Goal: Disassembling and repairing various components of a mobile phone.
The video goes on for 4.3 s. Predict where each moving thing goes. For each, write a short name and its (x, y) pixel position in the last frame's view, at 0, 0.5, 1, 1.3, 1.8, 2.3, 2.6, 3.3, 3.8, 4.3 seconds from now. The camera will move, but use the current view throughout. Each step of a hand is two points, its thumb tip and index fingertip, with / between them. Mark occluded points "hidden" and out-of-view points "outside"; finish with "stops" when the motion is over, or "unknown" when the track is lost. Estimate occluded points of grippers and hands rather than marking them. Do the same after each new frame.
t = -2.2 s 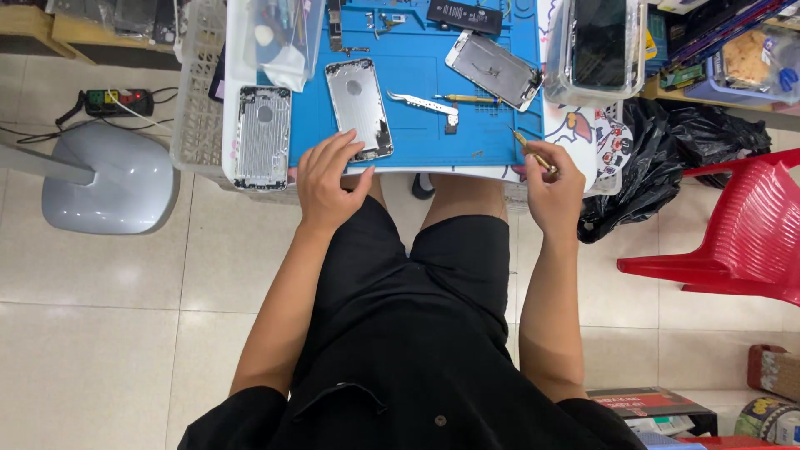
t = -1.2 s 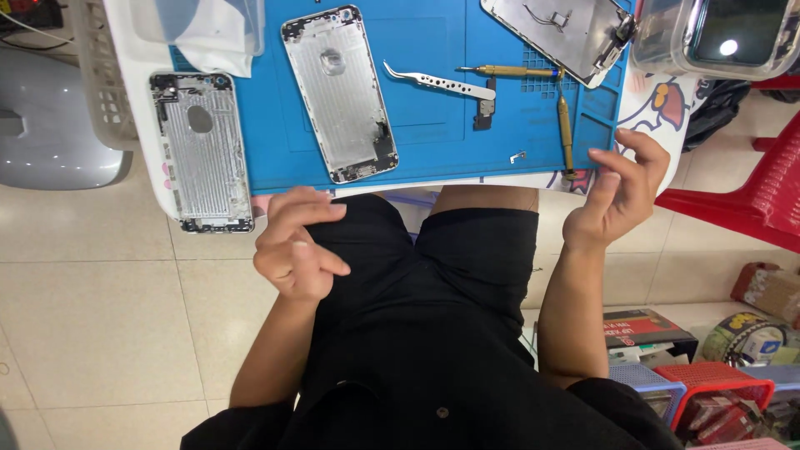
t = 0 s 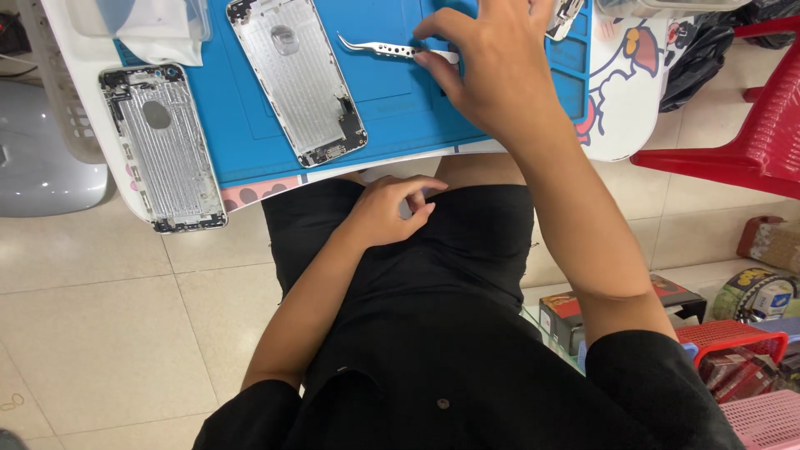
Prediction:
left hand: (430, 212)/(445, 190) (428, 200)/(438, 173) (425, 197)/(436, 169) (426, 194)/(435, 170) (426, 194)/(432, 170) (425, 194)/(433, 169) (423, 194)/(427, 175) (418, 188)/(431, 169) stops
right hand: (430, 58)/(432, 44) (412, 52)/(422, 37) (443, 11)/(458, 2) (491, 80)/(491, 69) (461, 91)/(463, 81) (468, 82)/(471, 75) (474, 72)/(476, 65) (514, 65)/(502, 63) (477, 74)/(478, 65) (461, 73)/(464, 68)

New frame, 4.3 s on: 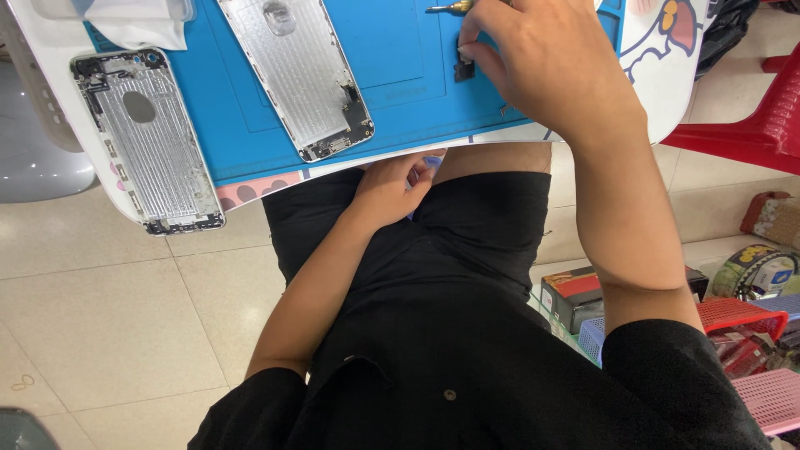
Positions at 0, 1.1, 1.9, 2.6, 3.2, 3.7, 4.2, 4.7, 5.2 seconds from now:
black phone loudspeaker module: (464, 64) (464, 64) (464, 64) (464, 64) (464, 64) (461, 56) (458, 66) (377, 118) (357, 117)
left hand: (429, 178)/(438, 152) (435, 175)/(427, 174) (436, 175)/(424, 177) (434, 178)/(425, 174) (435, 179)/(426, 175) (432, 181)/(435, 160) (430, 185)/(440, 157) (434, 183)/(432, 173) (432, 194)/(424, 191)
right hand: (480, 51)/(484, 45) (554, 38)/(546, 33) (564, 60)/(533, 50) (556, 43)/(540, 42) (517, 64)/(519, 39) (469, 84)/(485, 28) (461, 99)/(473, 38) (388, 150)/(377, 91) (372, 150)/(354, 96)

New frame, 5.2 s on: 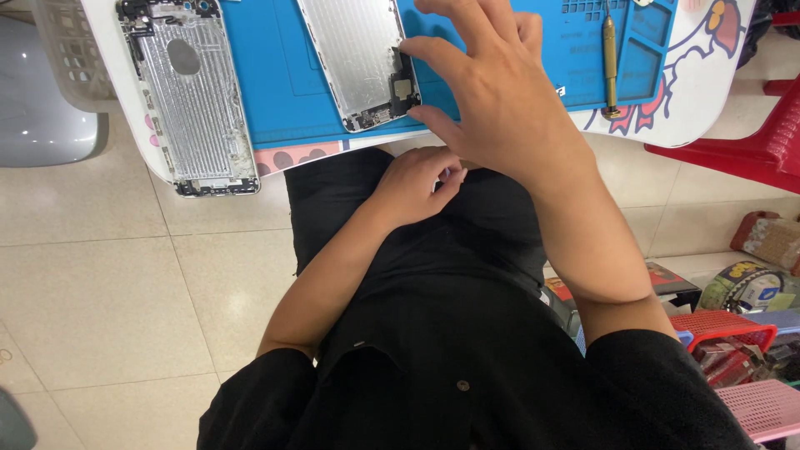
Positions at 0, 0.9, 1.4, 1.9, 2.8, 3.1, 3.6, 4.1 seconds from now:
black phone loudspeaker module: (402, 86) (404, 76) (414, 73) (416, 82) (419, 84) (423, 76) stops
left hand: (462, 177)/(454, 173) (415, 142)/(404, 81) (431, 139)/(422, 79) (430, 139)/(410, 82) (427, 134)/(415, 86) (434, 133)/(420, 79) (420, 127)/(423, 84) (422, 127)/(422, 86)
right hand: (422, 119)/(417, 56) (418, 110)/(413, 51) (424, 113)/(439, 51) (440, 108)/(437, 60) (439, 128)/(443, 108) (439, 118)/(447, 93) (442, 113)/(453, 84) (448, 108)/(453, 85)

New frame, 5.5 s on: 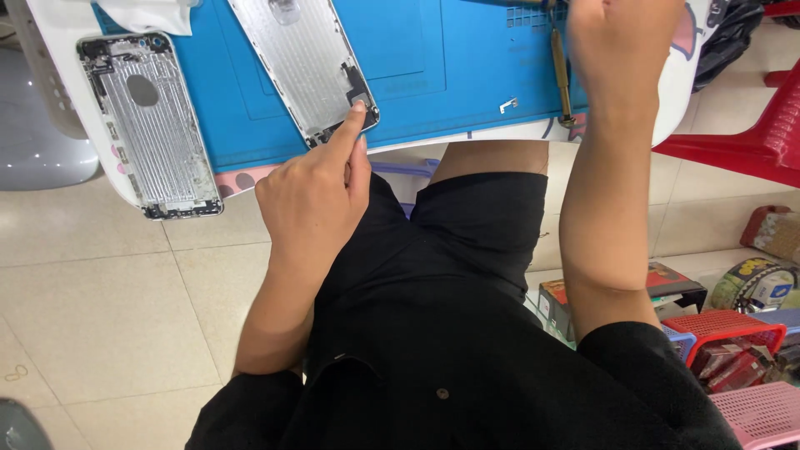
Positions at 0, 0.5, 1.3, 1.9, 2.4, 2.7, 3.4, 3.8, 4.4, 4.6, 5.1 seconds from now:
black phone loudspeaker module: (359, 95) (361, 100) (366, 112) (364, 106) (366, 107) (365, 105) (370, 105) (373, 105) (367, 105) stops
left hand: (358, 141)/(359, 103) (357, 144)/(361, 109) (360, 149)/(366, 117) (362, 149)/(365, 117) (366, 153)/(368, 118) (357, 146)/(350, 116) (379, 109)/(372, 87) (344, 102)/(336, 77) (331, 105)/(333, 82) (338, 106)/(336, 79) (346, 112)/(337, 85)
right hand: outside/(580, 5) outside (399, 130)/(391, 112) (393, 107)/(392, 89) (381, 106)/(387, 95) (384, 103)/(388, 92) (384, 105)/(389, 85) (388, 97)/(394, 94) (386, 107)/(392, 104) stops

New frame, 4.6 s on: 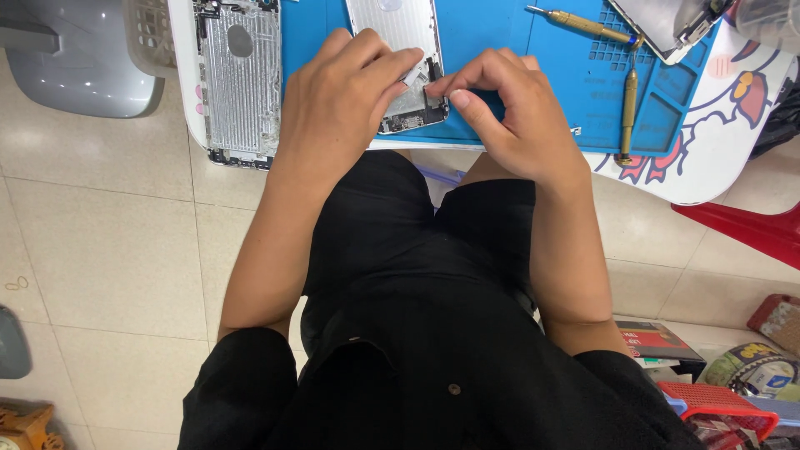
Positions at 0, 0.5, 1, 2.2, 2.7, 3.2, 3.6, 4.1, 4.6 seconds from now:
right hand: (454, 98)/(460, 97) (452, 97)/(460, 96) (447, 98)/(458, 96) (440, 104)/(460, 100) (431, 108)/(454, 92) (436, 117)/(451, 99) (431, 115)/(454, 102) (432, 116)/(455, 103) (439, 104)/(454, 101)

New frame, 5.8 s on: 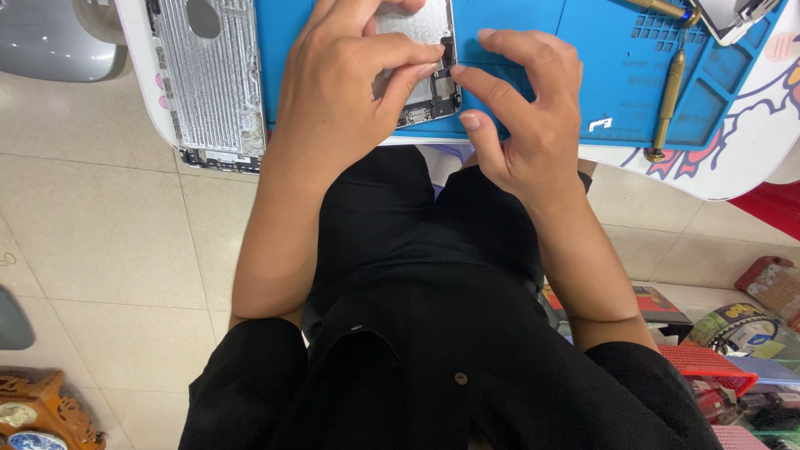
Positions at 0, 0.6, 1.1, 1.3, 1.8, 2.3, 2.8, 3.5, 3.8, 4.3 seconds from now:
gold precision screwdriver: (669, 98) (669, 98) (669, 98) (669, 98) (669, 98) (669, 98) (669, 98) (690, 85) (697, 90) (795, 72)
black phone loudspeaker module: (444, 82) (444, 80) (446, 79) (444, 78) (441, 79) (441, 75) (450, 74) (452, 72) (453, 73) (466, 62)
left hand: (425, 69)/(438, 49) (428, 70)/(432, 52) (430, 69)/(429, 50) (426, 67)/(428, 45) (425, 64)/(428, 41) (413, 61)/(429, 41) (429, 68)/(443, 52) (434, 61)/(442, 47) (434, 60)/(438, 47) (446, 48)/(453, 36)
right hand: (455, 114)/(459, 76) (446, 126)/(452, 73) (448, 103)/(453, 74) (452, 110)/(455, 82) (438, 107)/(452, 82) (438, 106)/(450, 83) (561, 98)/(573, 75) (701, 94)/(715, 66) (708, 114)/(703, 79) (744, 49)/(756, 26)

